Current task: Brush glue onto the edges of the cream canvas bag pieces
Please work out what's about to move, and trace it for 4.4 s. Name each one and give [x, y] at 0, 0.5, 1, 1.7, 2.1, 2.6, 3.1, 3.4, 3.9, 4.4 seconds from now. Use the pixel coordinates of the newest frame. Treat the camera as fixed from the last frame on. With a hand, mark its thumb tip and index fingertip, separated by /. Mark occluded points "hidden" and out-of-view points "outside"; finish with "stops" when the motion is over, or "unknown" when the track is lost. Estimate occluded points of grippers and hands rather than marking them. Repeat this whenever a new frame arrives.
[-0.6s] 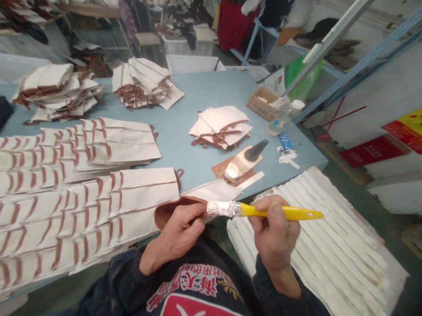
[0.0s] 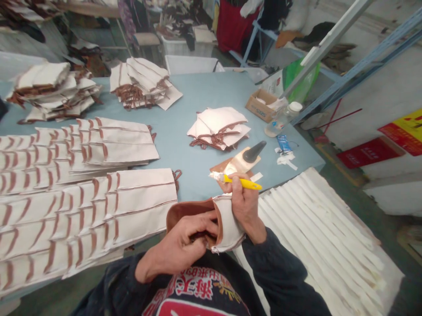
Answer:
yellow-handled glue brush: [237, 181] [282, 186] [280, 205] [298, 224] [275, 249] [281, 234] [298, 221] [278, 223] [285, 204] [254, 194]
cream canvas bag piece with brown lining: [210, 223] [220, 212] [219, 221] [210, 216] [204, 205] [207, 201] [210, 198] [210, 197] [216, 197] [218, 201]
left hand: [210, 247]/[216, 245] [219, 210]/[205, 219] [209, 217]/[203, 218] [206, 227]/[197, 243] [199, 230]/[204, 238] [201, 228]/[208, 236] [201, 226]/[210, 232] [202, 224]/[210, 231] [208, 205]/[204, 218] [212, 200]/[212, 202]
right hand: [236, 176]/[229, 177] [276, 182]/[262, 181] [275, 204]/[257, 208] [298, 215]/[275, 222] [263, 235]/[247, 243] [270, 226]/[255, 237] [276, 207]/[266, 215] [269, 207]/[255, 220] [291, 193]/[273, 205] [259, 187]/[243, 196]

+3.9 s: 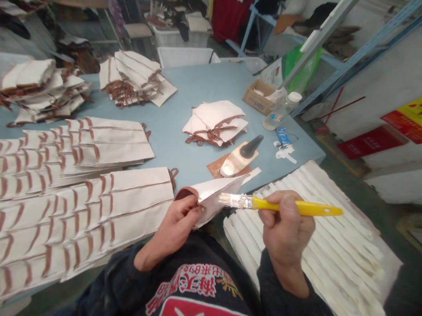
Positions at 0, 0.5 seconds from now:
yellow-handled glue brush: [280, 205] [248, 195]
left hand: [202, 207]/[198, 220] [204, 203]/[205, 204]
right hand: [286, 194]/[268, 206] [252, 187]/[237, 197]

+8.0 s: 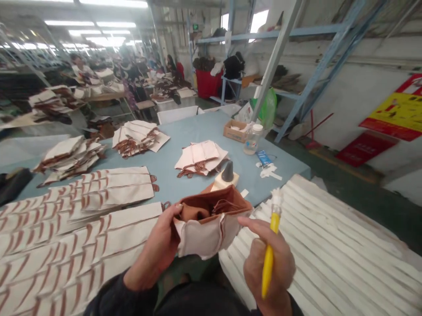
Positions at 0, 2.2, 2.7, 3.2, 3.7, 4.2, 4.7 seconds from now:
yellow-handled glue brush: [271, 244] [302, 315] outside outside outside outside outside
cream canvas bag piece with brown lining: [211, 223] outside outside outside outside [186, 295] [184, 289]
right hand: [252, 239]/[244, 226] [321, 300]/[282, 294] outside outside outside outside [238, 306]/outside

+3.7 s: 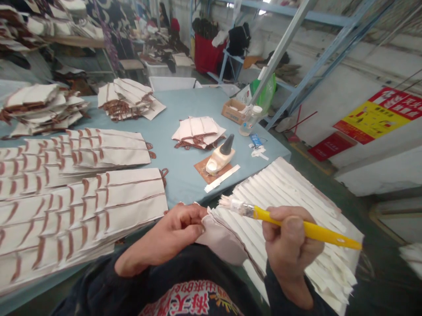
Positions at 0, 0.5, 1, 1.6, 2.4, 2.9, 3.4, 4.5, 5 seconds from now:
yellow-handled glue brush: [289, 224] [258, 251] [264, 215] [242, 218] [261, 196] [248, 192] [223, 185] [242, 198] [256, 194]
cream canvas bag piece with brown lining: [220, 235] [204, 218] [200, 216] [196, 211] [205, 211] [204, 215] [202, 216] [199, 214] [202, 216]
left hand: [213, 234]/[212, 238] [191, 233]/[203, 244] [188, 225]/[194, 237] [189, 219]/[199, 229] [192, 219]/[199, 231] [192, 246]/[197, 255] [191, 227]/[195, 221] [195, 208]/[187, 218] [195, 208]/[189, 218]
right hand: [287, 214]/[269, 220] [253, 238]/[237, 251] [255, 208]/[241, 219] [235, 212]/[223, 223] [266, 188]/[251, 200] [239, 192]/[231, 188] [217, 184]/[210, 184] [227, 196]/[221, 199] [241, 187]/[231, 189]

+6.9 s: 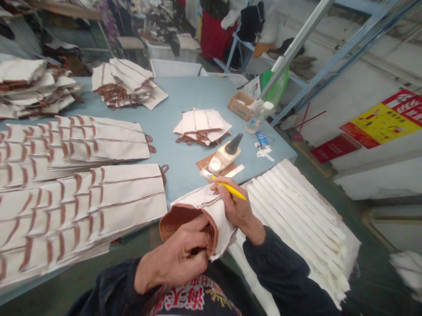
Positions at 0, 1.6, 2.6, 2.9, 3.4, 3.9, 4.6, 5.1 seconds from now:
yellow-handled glue brush: [224, 185] [270, 249] [293, 247] [275, 263] [283, 261] [276, 256] [281, 218] [241, 199]
cream canvas bag piece with brown lining: [201, 223] [198, 242] [201, 227] [203, 214] [210, 218] [217, 222] [218, 225] [211, 236]
left hand: [203, 251]/[205, 264] [186, 238]/[183, 249] [196, 250]/[190, 270] [198, 245]/[201, 262] [200, 243]/[204, 264] [204, 242]/[201, 266] [201, 247]/[215, 255] [216, 267]/[217, 257]
right hand: [223, 184]/[214, 182] [242, 239]/[230, 240] [286, 234]/[263, 243] [259, 250]/[243, 261] [264, 248]/[250, 258] [276, 240]/[257, 255] [271, 211]/[258, 209] [234, 197]/[227, 194]

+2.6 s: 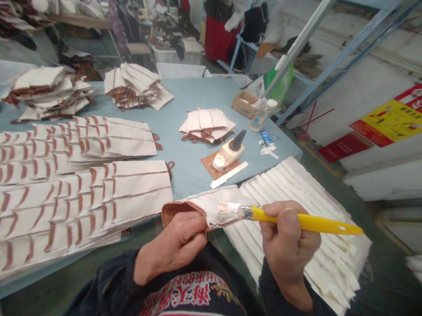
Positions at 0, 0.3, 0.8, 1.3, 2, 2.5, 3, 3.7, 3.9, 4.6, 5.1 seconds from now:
yellow-handled glue brush: [289, 219] [273, 237] [281, 235] [274, 229] [280, 201] [243, 188] [283, 199] [275, 209] [277, 223] [295, 257] [293, 238]
cream canvas bag piece with brown lining: [206, 211] [207, 200] [214, 203] [220, 207] [222, 209] [215, 219] [210, 213] [222, 224] [220, 227] [209, 203] [211, 204]
left hand: [201, 230]/[196, 246] [203, 227]/[206, 242] [205, 225]/[209, 242] [209, 224]/[205, 242] [206, 229]/[219, 236] [219, 244]/[221, 237] [210, 212]/[207, 223] [214, 223]/[207, 230] [219, 228]/[217, 230] [210, 223]/[212, 239] [210, 221]/[214, 236]
right hand: [282, 208]/[262, 220] [258, 225]/[245, 237] [263, 224]/[250, 235] [274, 216]/[257, 231] [271, 194]/[259, 194] [236, 186]/[230, 184] [273, 189]/[259, 202] [253, 205]/[244, 210] [248, 211]/[242, 221] [257, 240]/[247, 250] [263, 230]/[253, 240]

